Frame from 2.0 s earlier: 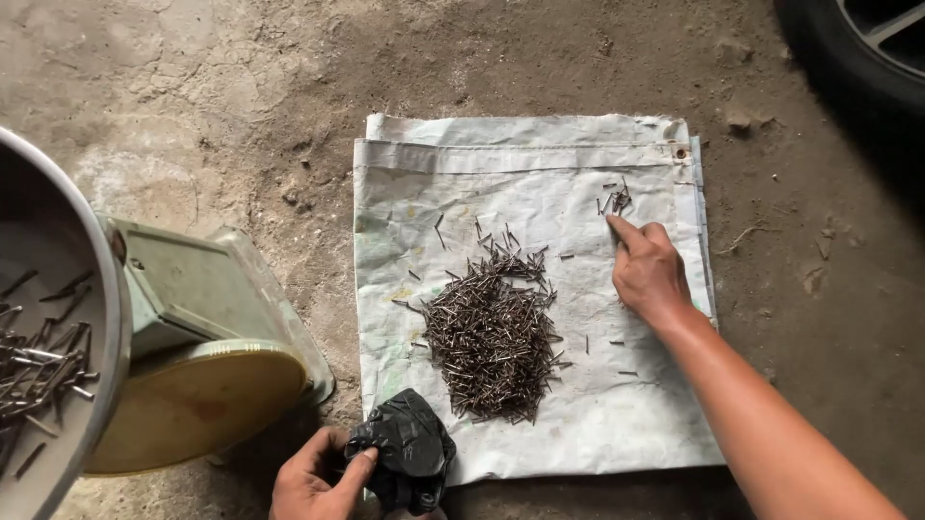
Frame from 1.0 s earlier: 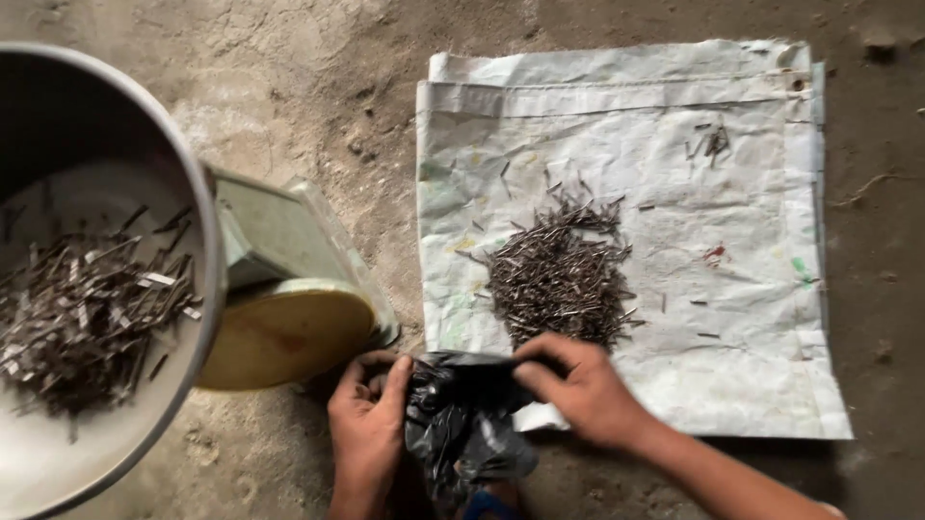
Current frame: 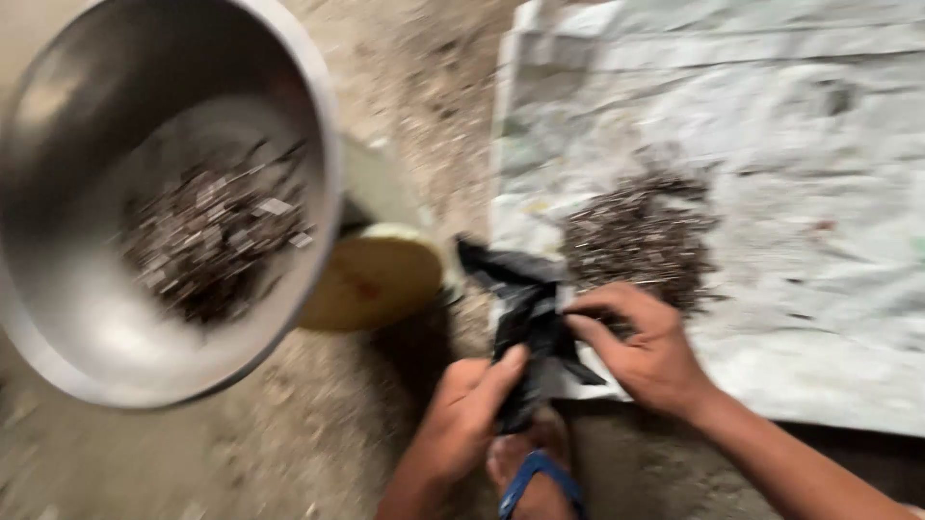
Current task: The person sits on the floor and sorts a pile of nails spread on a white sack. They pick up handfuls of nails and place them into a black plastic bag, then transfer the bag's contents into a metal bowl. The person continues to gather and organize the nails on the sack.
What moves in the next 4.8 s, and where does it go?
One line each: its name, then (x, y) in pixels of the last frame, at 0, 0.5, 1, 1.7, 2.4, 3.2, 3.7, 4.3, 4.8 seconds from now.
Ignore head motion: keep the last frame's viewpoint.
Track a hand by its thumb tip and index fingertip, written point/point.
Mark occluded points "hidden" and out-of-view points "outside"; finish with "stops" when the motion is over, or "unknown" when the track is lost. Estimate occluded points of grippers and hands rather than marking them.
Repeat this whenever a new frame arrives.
black plastic bag: (528, 325) (569, 272) (589, 145) (586, 127) (561, 154) (603, 194) (600, 159) (614, 105) (568, 239)
metal bowl: (166, 202) (166, 202) (166, 202) (166, 202) (166, 202) (166, 202) (166, 202) (166, 202) (324, 43)
small heap of nails: (211, 238) (211, 238) (211, 238) (211, 238) (211, 238) (211, 238) (211, 238) (211, 238) (302, 128)
left hand: (524, 357)/(505, 404) (521, 307)/(521, 298) (558, 188)/(559, 188) (505, 184)/(490, 167) (519, 180)/(498, 130) (587, 199)/(581, 138) (529, 188)/(519, 155) (542, 214)/(518, 232) (520, 197)/(524, 161)
right hand: (573, 321)/(570, 312) (618, 277)/(611, 267) (615, 228)/(606, 214) (709, 129)/(711, 145) (652, 313)/(636, 262) (652, 220)/(640, 184) (651, 197)/(642, 85) (337, 135)/(379, 197) (568, 47)/(579, 86)

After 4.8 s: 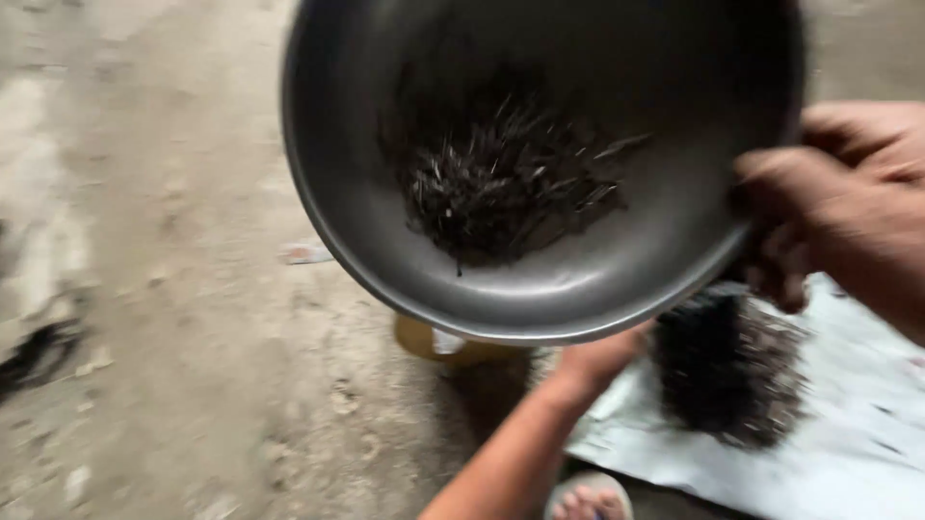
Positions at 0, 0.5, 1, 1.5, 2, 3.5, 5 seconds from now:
black plastic bag: (697, 321) (677, 301) (666, 343) (665, 325) (660, 395) (585, 366) (585, 366)
metal bowl: (542, 123) (702, 168) (828, 204) (890, 124) (401, 158) (350, 230) (350, 230)
small heap of nails: (503, 181) (663, 211) (796, 236) (796, 262) (796, 262) hidden hidden
large pile of nails: (731, 370) (731, 370) (731, 370) (731, 370) (731, 370) (723, 336) (739, 318)
left hand: (668, 274)/(665, 244) (628, 317)/(649, 312) (613, 375)/(634, 378) (645, 382)/(653, 372) (680, 395)/(675, 384) (717, 462)/(718, 433) (720, 414)/(733, 374)

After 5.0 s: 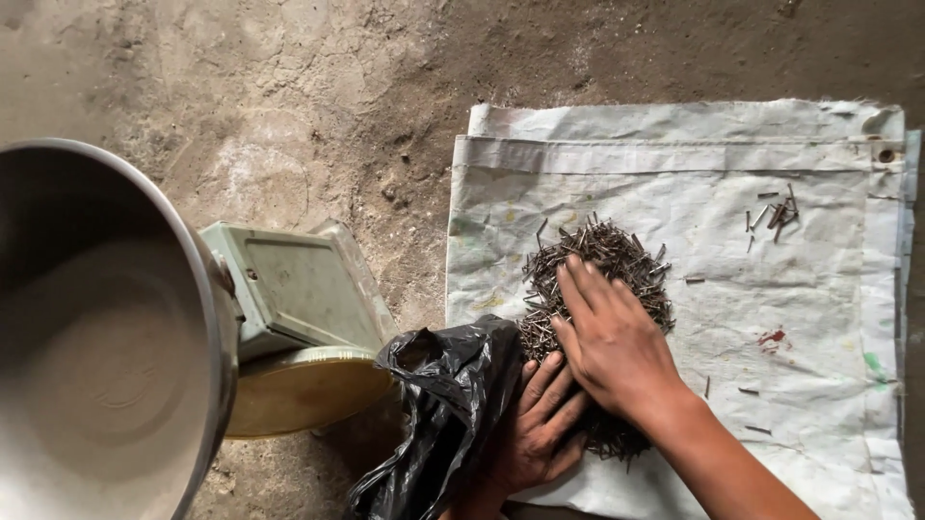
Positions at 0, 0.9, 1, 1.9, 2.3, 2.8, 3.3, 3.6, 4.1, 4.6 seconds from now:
right hand: (555, 325)/(563, 270) (592, 416)/(604, 353) (589, 412)/(600, 360) (585, 396)/(599, 333) (582, 408)/(599, 345) (592, 310)/(607, 252) (641, 303)/(638, 260) (641, 269)/(644, 251) (640, 249)/(649, 247) (663, 280)/(652, 259)

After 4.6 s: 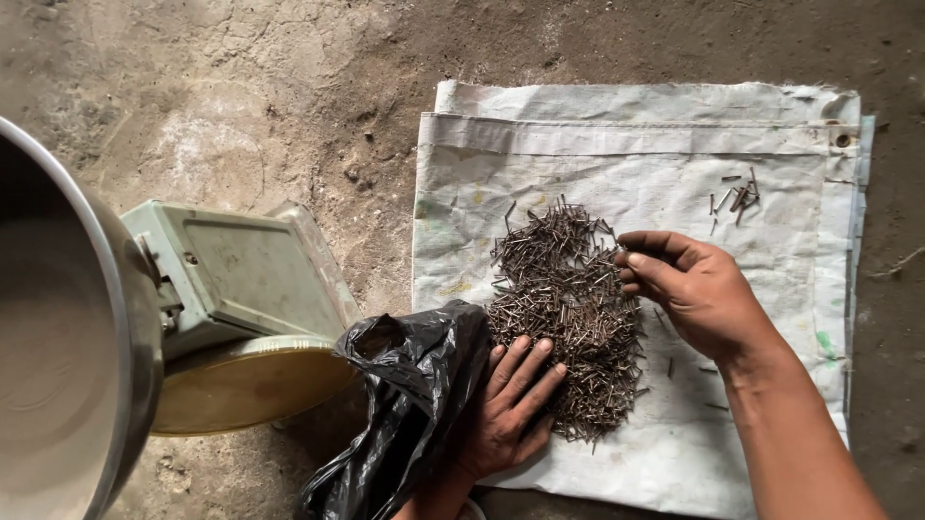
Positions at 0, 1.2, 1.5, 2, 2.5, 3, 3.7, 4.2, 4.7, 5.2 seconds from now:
black plastic bag: (406, 402) (406, 402) (406, 402) (406, 402) (406, 402) (395, 397) (461, 287) (482, 250) (489, 239) (492, 269)
large pile of nails: (567, 324) (559, 323) (556, 326) (560, 334) (560, 353) (554, 362) (493, 445) stops
left hand: (550, 413)/(563, 369) (549, 413)/(561, 369) (548, 410)/(560, 367) (550, 414)/(563, 369) (541, 434)/(549, 394) (369, 467)/(350, 464) (331, 414)/(370, 411) (390, 322)/(374, 275) (400, 322)/(397, 270) (403, 339)/(396, 267)
right hand: (631, 262)/(621, 242) (554, 264)/(563, 211) (562, 281)/(560, 267) (522, 259)/(505, 218) (557, 323)/(543, 277) (568, 328)/(556, 290) (494, 317)/(505, 273) (502, 379)/(485, 361) (571, 272)/(573, 231) (587, 334)/(572, 291)

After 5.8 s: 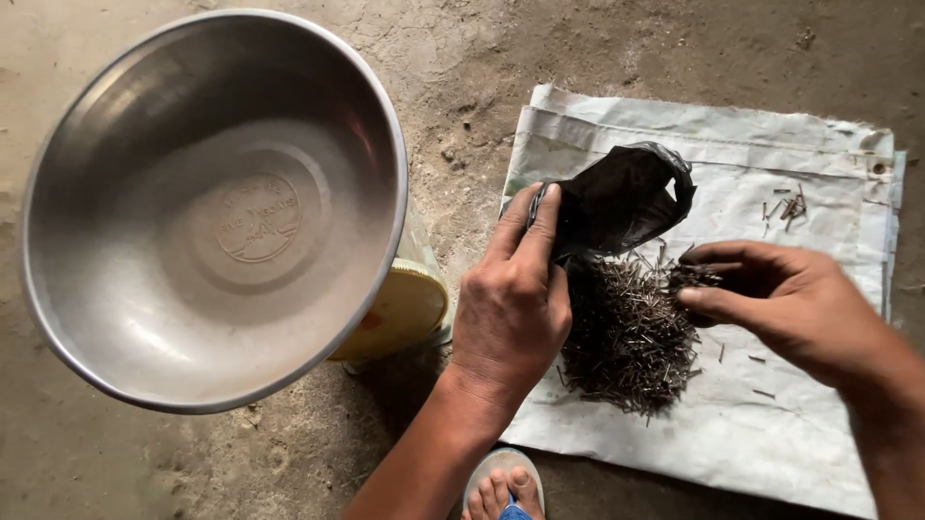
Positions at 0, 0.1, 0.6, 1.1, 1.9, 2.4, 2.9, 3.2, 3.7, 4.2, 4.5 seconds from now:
black plastic bag: (619, 202) (619, 201) (589, 238) (583, 207) (583, 216) (587, 220) (583, 229) (574, 216) (591, 172) (592, 125) hidden
handful of nails: (691, 283) (697, 266) hidden hidden hidden hidden hidden hidden hidden hidden hidden
left hand: (539, 267)/(550, 187) (541, 268)/(554, 187) (531, 265)/(534, 185) (542, 256)/(543, 178) (528, 272)/(525, 197) (536, 279)/(528, 200) (522, 277)/(509, 199) (514, 255)/(499, 175) (568, 227)/(543, 132) unknown
right hand: (690, 302)/(684, 262) (692, 287)/(687, 240) (704, 193)/(696, 160) (638, 363)/(630, 295) (646, 342)/(640, 314) (679, 314)/(671, 277) (664, 208)/(660, 168) (657, 253)/(640, 211) (624, 260)/(602, 236) (622, 290)/(616, 269) (614, 266)/(617, 258)

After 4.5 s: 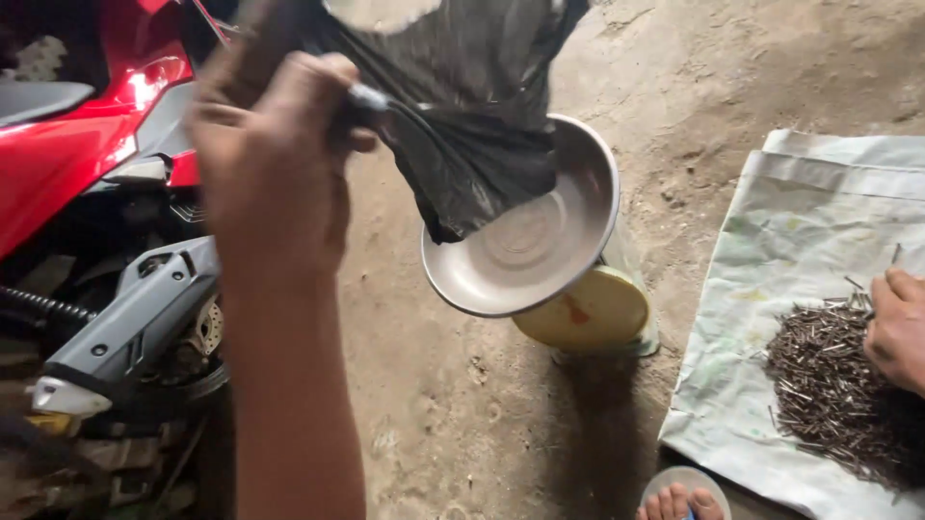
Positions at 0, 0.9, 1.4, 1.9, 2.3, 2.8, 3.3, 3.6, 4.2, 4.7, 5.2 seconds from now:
black plastic bag: (470, 123) (448, 223) (439, 235) (427, 243) (424, 237) (681, 155) (890, 230) (818, 245) (811, 257) (814, 258) (815, 237)
left hand: (346, 64)/(314, 3) (389, 207)/(329, 175) (371, 204)/(345, 179) (360, 195)/(360, 199) (352, 198)/(311, 234) (715, 497)/(692, 494) (758, 480)/(729, 436) (806, 208)/(809, 149) (772, 191)/(758, 123) (783, 188)/(780, 129) (797, 185)/(814, 128)
right hand: (876, 318)/(879, 308) (780, 326)/(783, 286) (819, 368)/(811, 323) (848, 390)/(829, 333) (854, 399)/(822, 333) (846, 397)/(821, 332) (843, 395)/(806, 329) (849, 393)/(812, 330) (859, 380)/(822, 346) (913, 379)/(896, 343) (804, 296)/(795, 276)

